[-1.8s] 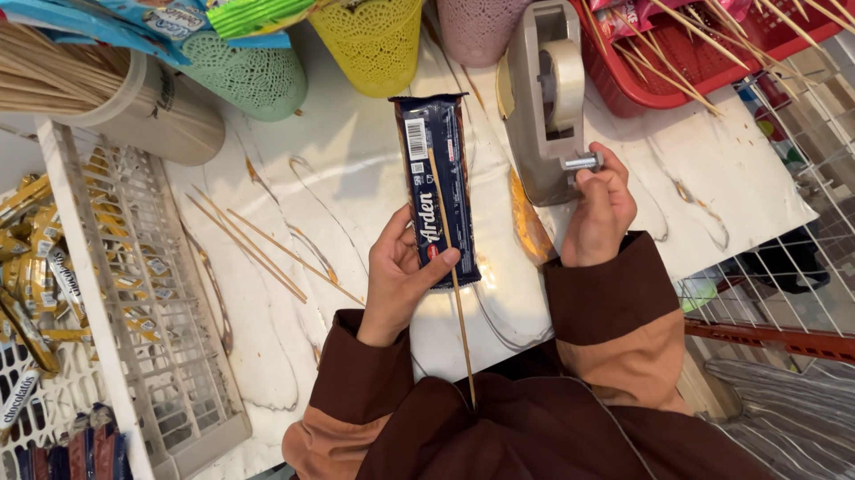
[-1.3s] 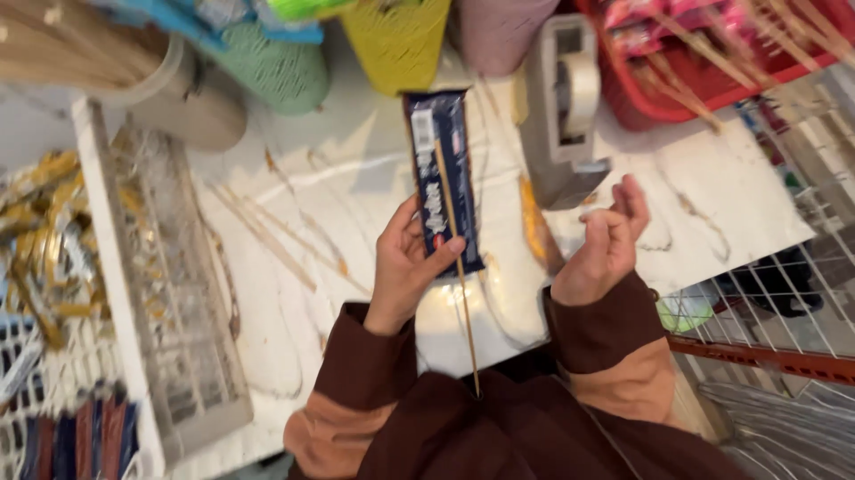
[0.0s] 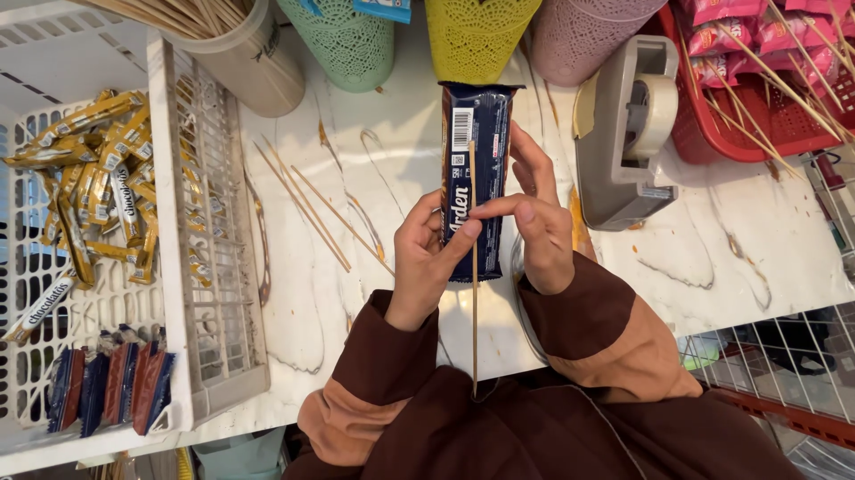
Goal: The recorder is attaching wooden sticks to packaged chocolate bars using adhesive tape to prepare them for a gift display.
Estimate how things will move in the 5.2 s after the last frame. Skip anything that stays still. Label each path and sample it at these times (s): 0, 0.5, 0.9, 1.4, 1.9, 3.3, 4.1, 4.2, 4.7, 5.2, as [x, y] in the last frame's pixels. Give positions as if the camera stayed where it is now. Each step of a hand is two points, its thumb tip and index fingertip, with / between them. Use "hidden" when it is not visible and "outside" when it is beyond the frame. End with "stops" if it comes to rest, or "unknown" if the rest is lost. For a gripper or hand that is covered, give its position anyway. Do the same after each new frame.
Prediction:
navy and brown Arden chocolate bar: [474, 181] [484, 185] [472, 187] [480, 186] [477, 203] [497, 198] [619, 131] [723, 71] outside outside
wooden skewer: [474, 267] [474, 272] [466, 273] [472, 272] [476, 286] [493, 276] [549, 215] [559, 205] outside outside
left hand: [472, 224]/[464, 188] [475, 228]/[469, 195] [471, 228]/[463, 199] [474, 229]/[466, 200] [465, 227]/[465, 228] [484, 250]/[478, 216] [549, 257]/[562, 224] [543, 250]/[556, 228] [513, 233]/[526, 224] [505, 226]/[516, 218]
right hand: [525, 208]/[477, 215] [516, 230]/[484, 197] [517, 216]/[558, 117] [469, 216]/[526, 109] [477, 212]/[508, 133] [498, 205]/[535, 130] [596, 195]/[604, 150] [649, 154]/[662, 111] outside outside

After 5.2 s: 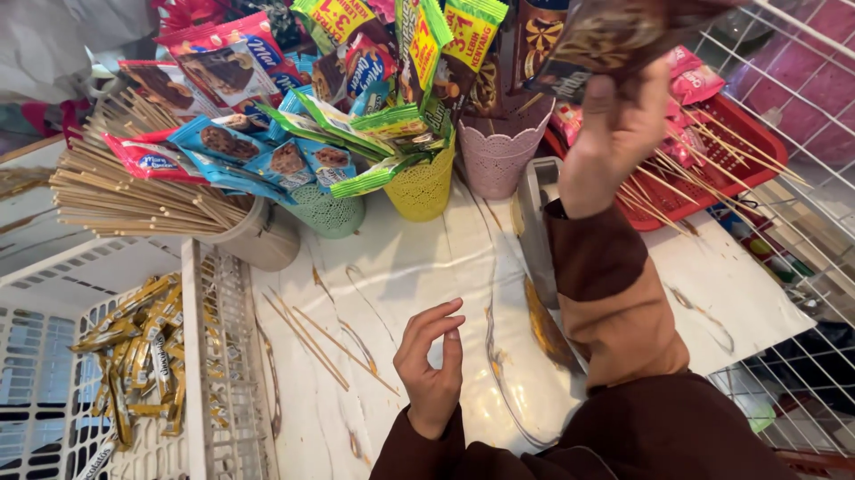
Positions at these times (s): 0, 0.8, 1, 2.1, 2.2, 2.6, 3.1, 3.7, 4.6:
navy and brown Arden chocolate bar: [625, 40] [529, 67] [523, 73] [389, 212] stops
navy and brown Arden chocolate bar: hidden hidden hidden hidden hidden outside outside outside [268, 406]
left hand: [454, 328]/[459, 320] [443, 326]/[448, 317] [443, 325]/[447, 315] [303, 413]/[297, 404] [294, 440]/[282, 433] [295, 473]/outside outside [274, 478]/[242, 474] [231, 420]/[268, 360]
right hand: [605, 81]/[630, 45] [546, 55]/[566, 41] [545, 62]/[561, 48] [262, 377]/[246, 372] [229, 419]/[208, 421] outside outside outside [281, 299]/[280, 297]

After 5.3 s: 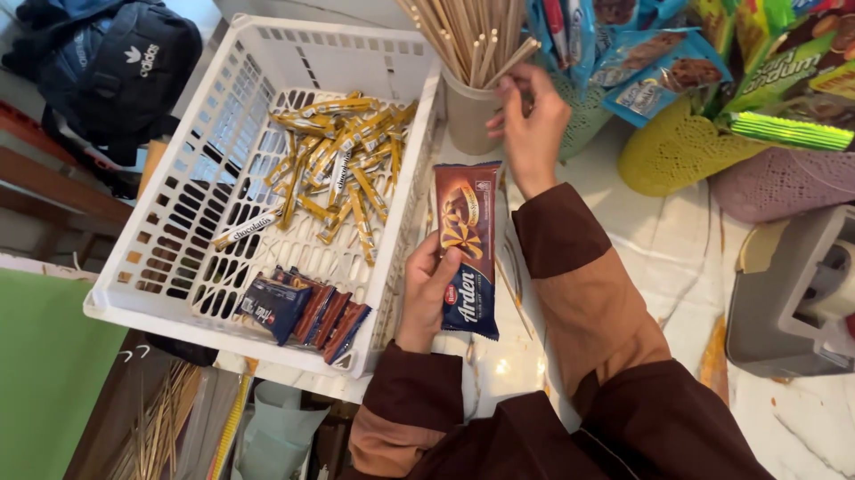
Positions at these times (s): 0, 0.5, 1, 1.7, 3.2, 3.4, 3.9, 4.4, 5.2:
navy and brown Arden chocolate bar: [468, 248] [467, 252] [473, 259] [551, 209] [681, 277] [688, 287] [677, 286] [673, 287] [664, 282]
wooden skewer: [505, 71] [535, 45] [640, 191] [559, 284] [652, 344] [660, 354] [652, 352] [650, 352] [644, 348]
left hand: [456, 250]/[462, 229] [452, 247]/[448, 226] [469, 278]/[463, 225] [516, 222]/[544, 211] [664, 335]/[653, 276] [676, 344]/[663, 287] [667, 339]/[653, 285] [664, 340]/[649, 287] [657, 337]/[642, 284]
right hand: [505, 81]/[504, 71] [538, 48]/[544, 46] [624, 192]/[641, 191] [568, 268]/[564, 247] [713, 328]/[713, 319] [812, 344]/[822, 338] [823, 331]/[804, 326] [840, 344]/[816, 343] [802, 360]/[795, 367]

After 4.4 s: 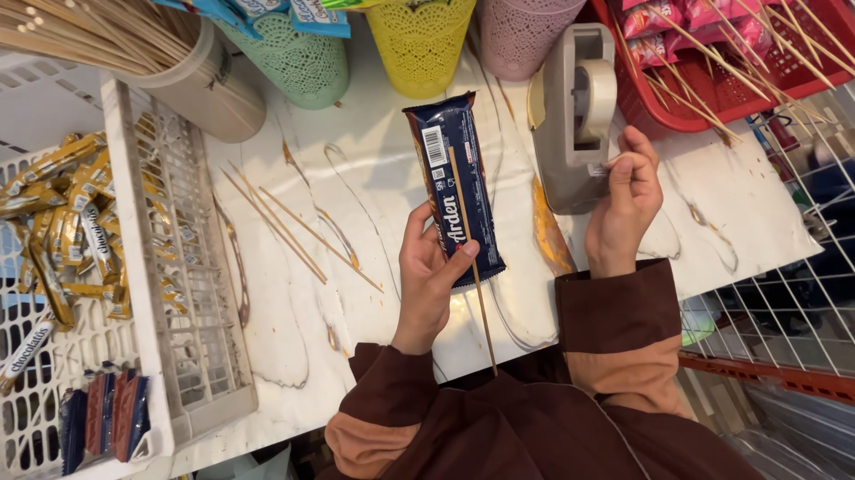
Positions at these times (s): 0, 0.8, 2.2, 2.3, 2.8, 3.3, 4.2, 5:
navy and brown Arden chocolate bar: [454, 192] [445, 192] [412, 196] [411, 196] [413, 200] [421, 210] [404, 216] [417, 236]
wooden skewer: [473, 260] [466, 260] [441, 269] [439, 268] [436, 273] [437, 284] [427, 290] [437, 303]
left hand: [475, 244]/[448, 198] [467, 245]/[440, 199] [438, 251]/[404, 203] [436, 252]/[404, 205] [430, 257]/[402, 212] [419, 242]/[411, 222] [411, 242]/[401, 228] [407, 244]/[413, 260]
right hand: [627, 157]/[612, 166] [610, 185]/[608, 194] [481, 200]/[429, 221] [474, 197]/[423, 219] [458, 210]/[417, 221] [457, 231]/[419, 229] [420, 233]/[436, 131] [418, 233]/[433, 168]

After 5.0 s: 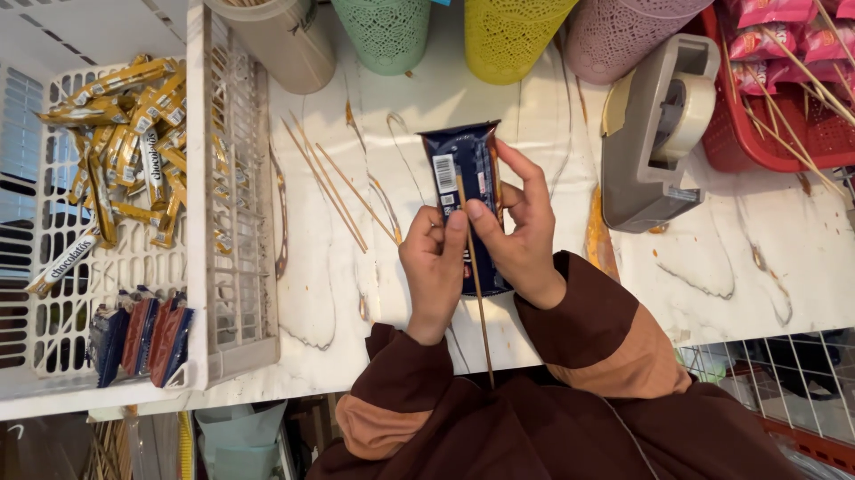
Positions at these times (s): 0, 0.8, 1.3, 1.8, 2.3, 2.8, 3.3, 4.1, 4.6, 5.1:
navy and brown Arden chocolate bar: [468, 209] [490, 171] [715, 147] outside outside outside stops
wooden skewer: [476, 279] [506, 253] [605, 121] hidden hidden hidden hidden hidden hidden hidden
navy and brown Arden chocolate bar: hidden hidden hidden hidden hidden [120, 346] [120, 346] [114, 344] [20, 367] [331, 310]
left hand: [456, 215]/[458, 233] [502, 233]/[472, 195] [580, 245]/[581, 192] [531, 204]/[534, 183] [505, 198]/[507, 181] [470, 201]/[474, 184] [319, 250]/[315, 235] [285, 276]/[284, 255] [268, 265]/[275, 242] [261, 268]/[320, 229]
right hand: [472, 205]/[500, 143] [519, 236]/[528, 190] [663, 174]/[699, 132] outside outside outside [278, 237]/[261, 226] [148, 334]/[135, 324] [72, 311]/[40, 316] [321, 200]/[334, 195]

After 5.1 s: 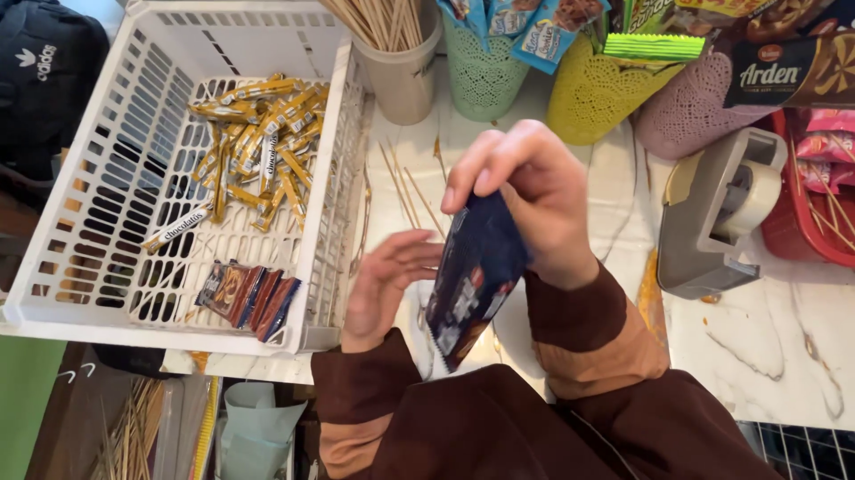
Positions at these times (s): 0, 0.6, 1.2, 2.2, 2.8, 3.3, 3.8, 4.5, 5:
navy and brown Arden chocolate bar: [474, 277] [419, 197] [394, 197] [454, 171] [502, 181] [513, 189] [574, 210] [596, 219] [589, 218]
wooden skewer: hidden hidden [407, 18] [524, 200] [516, 261] [524, 273] [570, 291] [589, 295] [585, 295]
left hand: [366, 250]/[418, 229] [427, 225]/[424, 205] [392, 233]/[386, 195] [455, 214]/[422, 168] [511, 242]/[470, 177] [523, 254]/[482, 184] [574, 277]/[541, 206] [594, 284]/[565, 211] [590, 280]/[559, 211]
right hand: [484, 186]/[491, 185] [437, 100]/[427, 82] [408, 22]/[409, 20] [530, 192]/[533, 179] [515, 223]/[526, 217] [528, 231]/[542, 229] [731, 271]/[734, 269] [752, 245]/[730, 242] [762, 250]/[741, 254]

